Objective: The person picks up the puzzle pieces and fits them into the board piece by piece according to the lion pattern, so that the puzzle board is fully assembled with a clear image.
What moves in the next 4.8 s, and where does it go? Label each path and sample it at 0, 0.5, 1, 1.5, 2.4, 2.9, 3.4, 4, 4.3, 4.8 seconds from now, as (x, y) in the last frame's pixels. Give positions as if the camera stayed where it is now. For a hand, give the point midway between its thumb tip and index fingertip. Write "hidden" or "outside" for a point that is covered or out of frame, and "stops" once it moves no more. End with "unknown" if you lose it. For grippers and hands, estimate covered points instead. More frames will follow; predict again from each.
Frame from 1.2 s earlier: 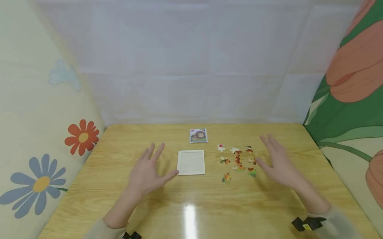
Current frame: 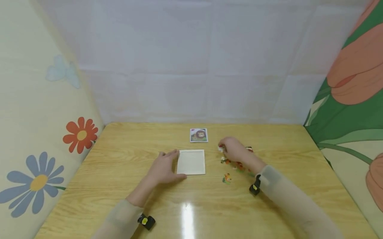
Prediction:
white puzzle piece with pink spot: (221, 149) (218, 147) (200, 150) (188, 156) (182, 153) stops
right hand: (209, 147) (207, 147) (188, 148) (177, 155) (174, 155) (189, 143) (219, 140) (222, 151) stops

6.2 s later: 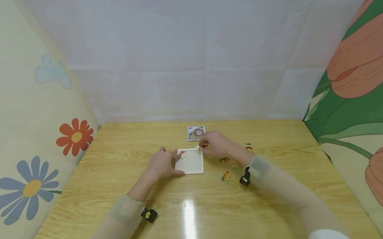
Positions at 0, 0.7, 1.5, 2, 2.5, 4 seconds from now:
white puzzle piece with red mane corner: (202, 147) (192, 154) stops
right hand: (188, 147) (179, 154) (178, 155) (185, 146) (212, 132) (234, 147)

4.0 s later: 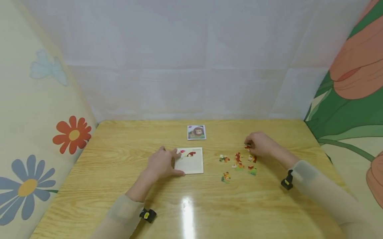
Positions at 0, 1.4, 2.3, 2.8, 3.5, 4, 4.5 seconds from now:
puzzle piece with dark leaf and mane top: (248, 146) (210, 144) (198, 153) stops
right hand: (234, 147) (196, 144) (185, 154) (185, 153) (208, 146) (210, 158) (205, 155)

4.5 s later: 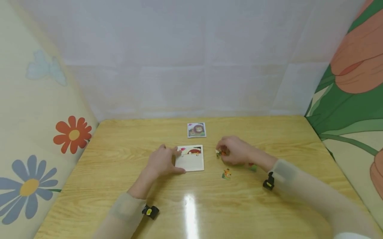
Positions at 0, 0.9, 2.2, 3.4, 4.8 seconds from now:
puzzle piece with leaves and lion's back: (220, 153) (191, 154) (182, 159) stops
right hand: (206, 153) (178, 154) (172, 158) (201, 138) (226, 155)

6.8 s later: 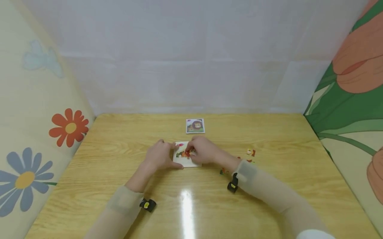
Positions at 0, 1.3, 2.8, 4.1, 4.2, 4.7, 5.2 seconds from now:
lion face puzzle piece: (251, 152) (251, 152) (251, 151) (226, 139) (221, 139) (207, 143) (198, 148)
right hand: (177, 153) (202, 136) (239, 151) (212, 139) (209, 140) (194, 144) (185, 149)

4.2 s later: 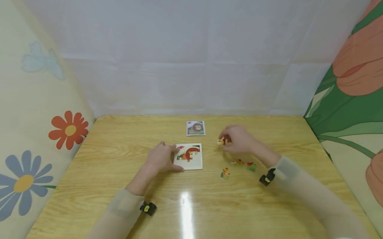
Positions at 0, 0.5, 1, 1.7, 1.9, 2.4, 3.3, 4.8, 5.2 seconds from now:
lion face puzzle piece: (222, 141) (208, 145) (199, 151) (196, 155) stops
right hand: (209, 142) (194, 146) (185, 152) (183, 155) (183, 155) (183, 156) (190, 151) (212, 176) (211, 176)

